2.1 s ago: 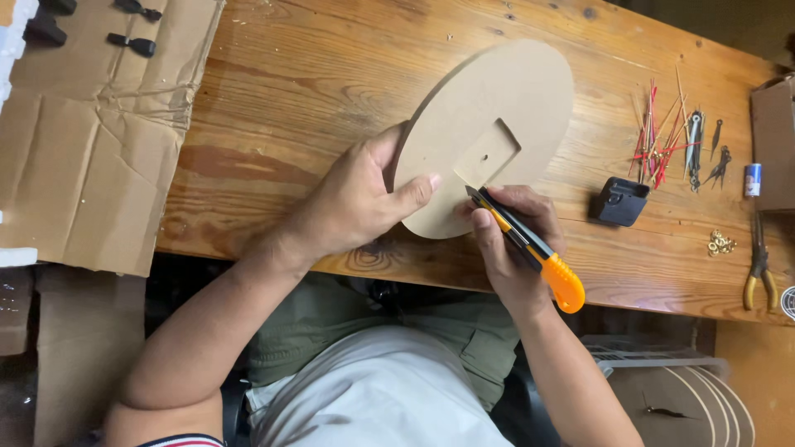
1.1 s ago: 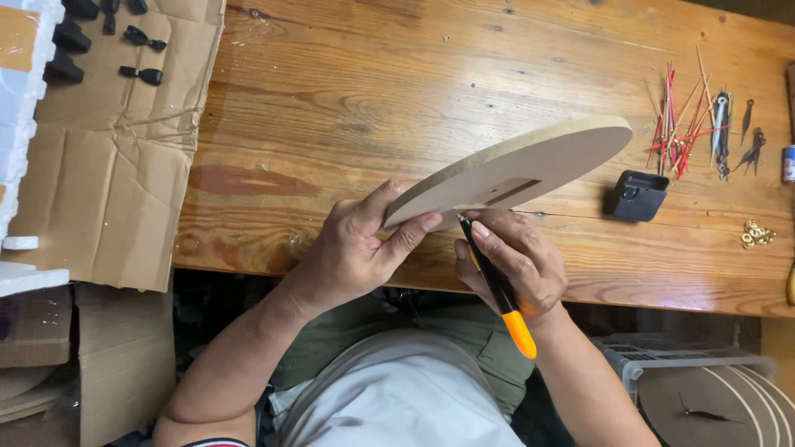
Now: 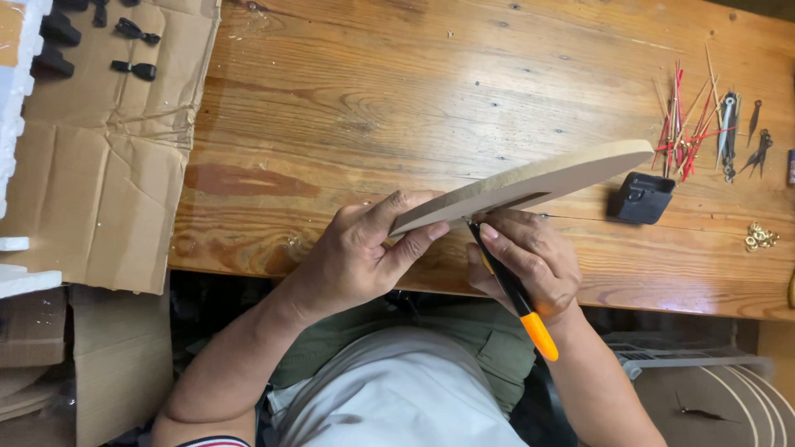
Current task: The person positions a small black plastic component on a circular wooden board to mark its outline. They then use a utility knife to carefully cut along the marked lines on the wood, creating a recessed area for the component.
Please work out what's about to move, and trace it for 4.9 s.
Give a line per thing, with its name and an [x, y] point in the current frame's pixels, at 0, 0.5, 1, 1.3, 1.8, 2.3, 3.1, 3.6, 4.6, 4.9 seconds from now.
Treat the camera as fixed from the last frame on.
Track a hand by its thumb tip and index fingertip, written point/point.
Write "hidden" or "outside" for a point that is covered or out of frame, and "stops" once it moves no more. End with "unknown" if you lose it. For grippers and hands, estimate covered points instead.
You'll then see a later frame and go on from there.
round wooden board: [522, 187] [515, 186] [518, 190] [513, 187] [512, 187] [482, 152] [485, 203] [484, 212] stops
orange and black utility knife: [514, 292] [518, 286] [523, 288] [527, 286] [572, 278] [571, 249] [557, 258] [552, 267] [555, 263] [551, 268]
left hand: [437, 229]/[448, 206] [435, 227]/[446, 201] [436, 229]/[447, 203] [428, 230]/[438, 206] [435, 229]/[442, 211] [408, 222]/[403, 208] [439, 261]/[449, 215] [439, 272]/[450, 234] [429, 263]/[451, 232] [430, 263]/[451, 231]
right hand: [468, 245]/[478, 232] [476, 243]/[485, 228] [480, 246]/[489, 231] [483, 240]/[494, 225] [523, 231]/[537, 222] [520, 206]/[520, 191] [498, 212]/[506, 206] [504, 225]/[506, 218] [504, 218]/[502, 215] [500, 228]/[499, 223]

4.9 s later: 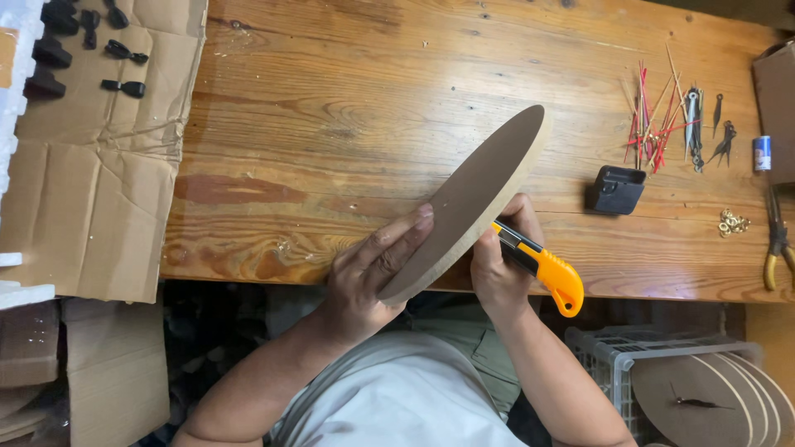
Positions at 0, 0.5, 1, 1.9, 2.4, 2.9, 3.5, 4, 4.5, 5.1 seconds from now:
round wooden board: [466, 204] [469, 193] [443, 177] [441, 186] [438, 184] [441, 186] [431, 175] [436, 173] stops
orange and black utility knife: [533, 258] [541, 244] [524, 224] [518, 246] [523, 240] [516, 246] [518, 233] [520, 239] [513, 245] [513, 241]
left hand: [415, 257]/[431, 223] [421, 253]/[436, 211] [409, 233]/[409, 181] [409, 247]/[414, 205] [408, 243]/[412, 201] [405, 250]/[412, 203] [406, 232]/[408, 192] stops
right hand: [482, 222]/[482, 218] [490, 203]/[494, 204] [470, 184]/[476, 183] [476, 194]/[483, 196] [479, 185]/[487, 185] [472, 194]/[483, 196] [472, 178]/[480, 178] [472, 186]/[481, 185] [463, 191]/[474, 192] [471, 185]/[481, 187]

